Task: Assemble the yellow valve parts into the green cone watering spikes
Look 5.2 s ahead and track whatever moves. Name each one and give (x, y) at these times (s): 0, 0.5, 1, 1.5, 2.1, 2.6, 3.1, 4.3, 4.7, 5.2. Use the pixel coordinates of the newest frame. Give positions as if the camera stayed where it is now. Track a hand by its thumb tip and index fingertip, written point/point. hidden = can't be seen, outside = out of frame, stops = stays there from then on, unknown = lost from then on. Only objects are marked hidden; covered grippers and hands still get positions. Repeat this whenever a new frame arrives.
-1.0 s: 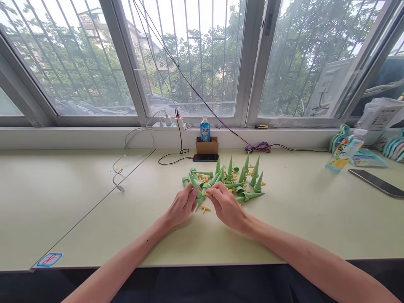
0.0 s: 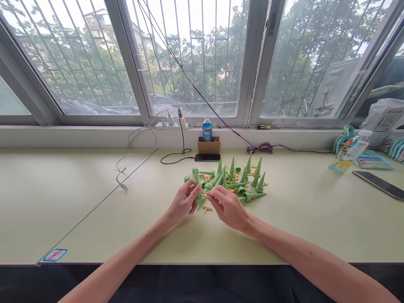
small yellow valve: (205, 196) (205, 197) (207, 199) (208, 198) (207, 197) (209, 194) (208, 197) (212, 194) (212, 192) (210, 195)
left hand: (201, 186)/(198, 192) (203, 189)/(196, 195) (205, 195)/(196, 199) (205, 195)/(196, 200) (204, 195)/(201, 198) (205, 197)/(203, 195) (204, 198)/(203, 195) (207, 199)/(201, 205) (204, 191)/(200, 203) (204, 192)/(200, 209)
right hand: (211, 197)/(205, 198) (211, 198)/(207, 201) (210, 199)/(209, 204) (211, 199)/(215, 210) (211, 196)/(215, 206) (210, 195)/(210, 199) (211, 198)/(211, 204) (215, 192)/(218, 204) (217, 190)/(215, 198) (213, 194)/(214, 203)

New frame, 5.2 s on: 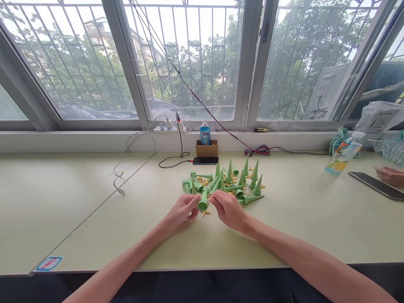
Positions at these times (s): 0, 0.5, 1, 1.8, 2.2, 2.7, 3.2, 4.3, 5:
green cone watering spike: (203, 201) (206, 193) (203, 201) (203, 198) (206, 205) (207, 193) (203, 201) (203, 200) (207, 207)
left hand: (202, 196)/(199, 213) (205, 199)/(202, 197) (201, 195)/(202, 220) (200, 196)/(203, 215) (205, 203)/(205, 200) (202, 195)/(200, 213) (200, 196)/(204, 214) (201, 195)/(206, 218) (208, 207)/(204, 210)
right hand: (212, 198)/(213, 207) (213, 193)/(221, 204) (211, 199)/(212, 207) (211, 200)/(212, 207) (212, 198)/(217, 206) (217, 191)/(216, 200) (212, 198)/(212, 205) (211, 197)/(215, 207) (213, 197)/(219, 206)

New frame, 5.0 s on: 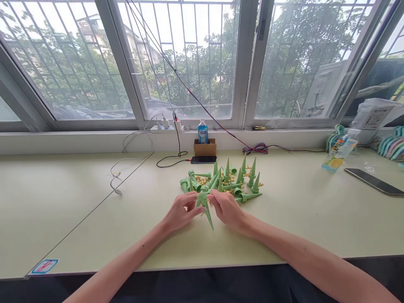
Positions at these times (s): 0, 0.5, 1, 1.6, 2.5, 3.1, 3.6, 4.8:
green cone watering spike: (205, 206) (204, 198) (201, 200) (202, 199) (202, 206) (205, 202) (202, 200) (200, 201)
left hand: (206, 206)/(202, 209) (204, 202)/(203, 194) (199, 194)/(207, 215) (205, 208)/(206, 203) (202, 202)/(201, 218) (207, 203)/(203, 207) (202, 196)/(206, 187) (203, 195)/(204, 189)

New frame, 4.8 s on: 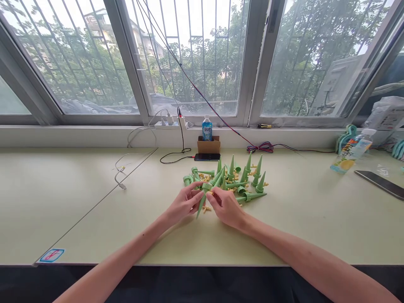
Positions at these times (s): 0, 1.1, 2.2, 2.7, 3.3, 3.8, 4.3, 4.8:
green cone watering spike: (203, 198) (206, 211) (206, 205) stops
left hand: (206, 192)/(207, 186) (205, 203)/(208, 196) (202, 194)/(200, 202) (202, 194)/(200, 202) (204, 198)/(201, 205) (203, 197)/(200, 205) (206, 200)/(210, 197) (207, 205)/(211, 198)
right hand: (208, 195)/(215, 203) (208, 205)/(218, 214) (221, 199)/(219, 203) (221, 197)/(217, 200) (210, 197)/(206, 197) (208, 197)/(206, 197) (213, 192)/(209, 194) (212, 193)/(209, 195)

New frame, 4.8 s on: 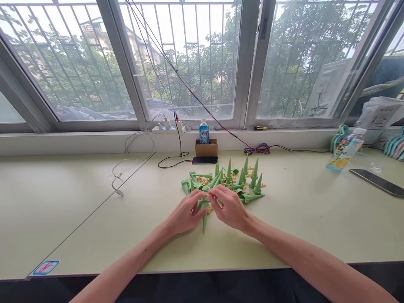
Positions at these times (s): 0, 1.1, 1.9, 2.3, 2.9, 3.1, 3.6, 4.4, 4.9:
green cone watering spike: (205, 210) (198, 201) (198, 202) stops
left hand: (206, 209)/(210, 202) (201, 199)/(199, 194) (201, 202)/(200, 194) (204, 206)/(203, 195) stops
right hand: (211, 197)/(207, 199) (212, 199)/(208, 203) (211, 197)/(207, 201) (209, 199)/(207, 205) (209, 200)/(208, 207) (208, 201)/(208, 206) (207, 202)/(209, 209) (208, 200)/(215, 211) (207, 200)/(212, 208)

